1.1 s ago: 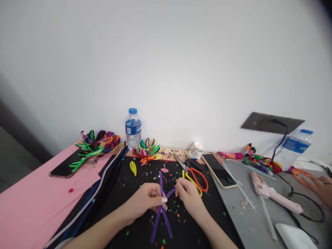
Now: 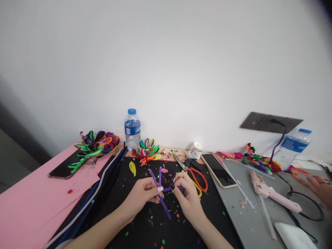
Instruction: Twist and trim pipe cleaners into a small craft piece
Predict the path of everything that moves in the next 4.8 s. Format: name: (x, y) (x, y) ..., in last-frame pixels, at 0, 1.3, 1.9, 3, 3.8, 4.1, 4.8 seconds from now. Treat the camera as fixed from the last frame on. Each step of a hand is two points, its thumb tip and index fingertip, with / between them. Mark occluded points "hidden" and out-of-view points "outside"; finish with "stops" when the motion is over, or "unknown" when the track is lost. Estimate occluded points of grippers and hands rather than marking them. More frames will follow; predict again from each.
purple pipe cleaner bundle: (162, 193) (162, 189) (163, 194) (165, 197) (164, 213) (164, 214) (165, 211)
left hand: (163, 187)/(161, 191) (163, 185)/(160, 192) (167, 202)/(167, 207) (167, 205)/(165, 212) (167, 228)/(164, 235) (166, 227)/(161, 233) (167, 220)/(160, 227)
right hand: (176, 186)/(176, 192) (170, 187)/(169, 199) (170, 185)/(173, 198) (166, 193)/(170, 203) (161, 208)/(166, 205) (162, 206)/(167, 202) (164, 201)/(168, 200)

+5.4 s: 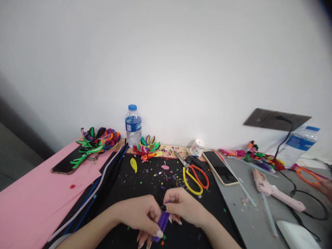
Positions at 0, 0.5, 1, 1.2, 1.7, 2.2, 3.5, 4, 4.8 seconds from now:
purple pipe cleaner bundle: (162, 223) (167, 189) (168, 184) (167, 182) (168, 182) (168, 181) (167, 191) (167, 193) (166, 195)
left hand: (164, 235)/(156, 239) (166, 193)/(163, 190) (160, 182)/(161, 180) (162, 182)/(161, 178) (162, 182)/(161, 177) (162, 181)/(160, 178) (166, 192)/(165, 204) (166, 192)/(165, 203) (164, 195)/(161, 206)
right hand: (162, 206)/(166, 207) (173, 179)/(176, 185) (175, 178)/(179, 187) (175, 177)/(178, 185) (177, 175)/(178, 183) (178, 176)/(179, 181) (169, 183)/(173, 191) (169, 183)/(170, 189) (168, 186)/(171, 204)

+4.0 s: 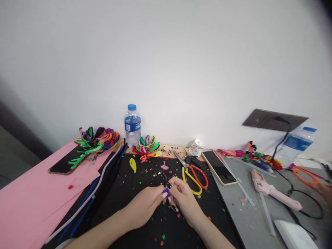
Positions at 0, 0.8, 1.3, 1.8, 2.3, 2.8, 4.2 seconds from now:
purple pipe cleaner bundle: (167, 193) (165, 195) (166, 194) (166, 195) (166, 195) (154, 211) (150, 178)
scissors with yellow and orange handles: (189, 170) (189, 170) (189, 170) (189, 170) (189, 170) (189, 170) (178, 180)
left hand: (165, 192)/(164, 204) (163, 195)/(161, 206) (162, 194)/(161, 202) (162, 195)/(160, 205) (160, 198)/(159, 210) (169, 200)/(164, 212) (153, 170)/(153, 178)
right hand: (169, 183)/(170, 189) (167, 186)/(171, 204) (167, 187)/(171, 197) unknown

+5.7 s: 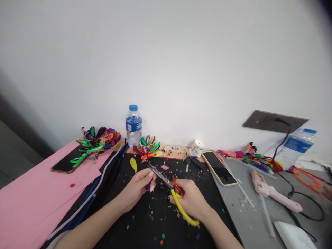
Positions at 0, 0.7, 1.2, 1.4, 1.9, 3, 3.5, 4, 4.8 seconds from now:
purple pipe cleaner bundle: (150, 181) (143, 218) (147, 230) (148, 236) (151, 178) (151, 171) (152, 173) (145, 184) (142, 187)
scissors with yellow and orange handles: (173, 189) (167, 207) (163, 223) (170, 208) (177, 184) (176, 188) (175, 187) (176, 192) (173, 189)
left hand: (154, 173)/(154, 182) (144, 213)/(131, 229) outside (149, 228)/(140, 245) (154, 172)/(153, 184) (148, 174)/(150, 181) (150, 172)/(151, 183) (151, 180)/(148, 190) (145, 187)/(140, 196)
right hand: (171, 199)/(182, 195) (169, 222)/(179, 205) (167, 221)/(168, 215) (171, 211)/(172, 198) (177, 193)/(181, 184) (173, 198)/(182, 193) (173, 199)/(183, 194) (175, 205)/(185, 197) (172, 207)/(175, 190)

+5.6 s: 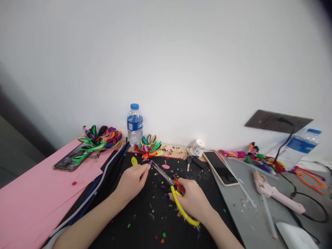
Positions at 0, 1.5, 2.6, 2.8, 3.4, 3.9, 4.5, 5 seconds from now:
right hand: (171, 194)/(181, 195) (170, 195)/(183, 199) (174, 199)/(182, 194) (175, 195)/(183, 188) (176, 191)/(183, 188) (176, 190)/(183, 188) (176, 190)/(183, 188) (172, 196)/(181, 193)

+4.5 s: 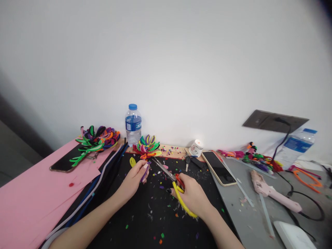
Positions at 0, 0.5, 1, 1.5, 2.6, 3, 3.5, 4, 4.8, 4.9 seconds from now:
purple pipe cleaner bundle: (145, 172) (148, 176) (149, 177) (148, 178) (150, 172) (147, 173) (152, 169) (152, 168) (151, 176) (152, 176)
scissors with yellow and orange handles: (175, 182) (172, 188) (171, 188) (172, 189) (176, 184) (173, 186) (172, 188) (172, 188) (176, 192) (175, 192)
left hand: (150, 165)/(151, 169) (152, 168)/(150, 171) (153, 171)/(150, 175) (153, 171)/(153, 173) (157, 178)/(155, 162) (149, 172)/(154, 168) (151, 171)/(155, 169) (153, 169)/(153, 175) (153, 178)/(150, 182) (153, 178)/(150, 182)
right hand: (174, 190)/(182, 188) (170, 197)/(180, 193) (169, 196)/(179, 195) (170, 196)/(181, 196) (173, 190)/(184, 194) (170, 192)/(182, 197) (169, 193)/(180, 199) (170, 195)/(180, 199) (179, 195)/(185, 200) (178, 197)/(185, 200)

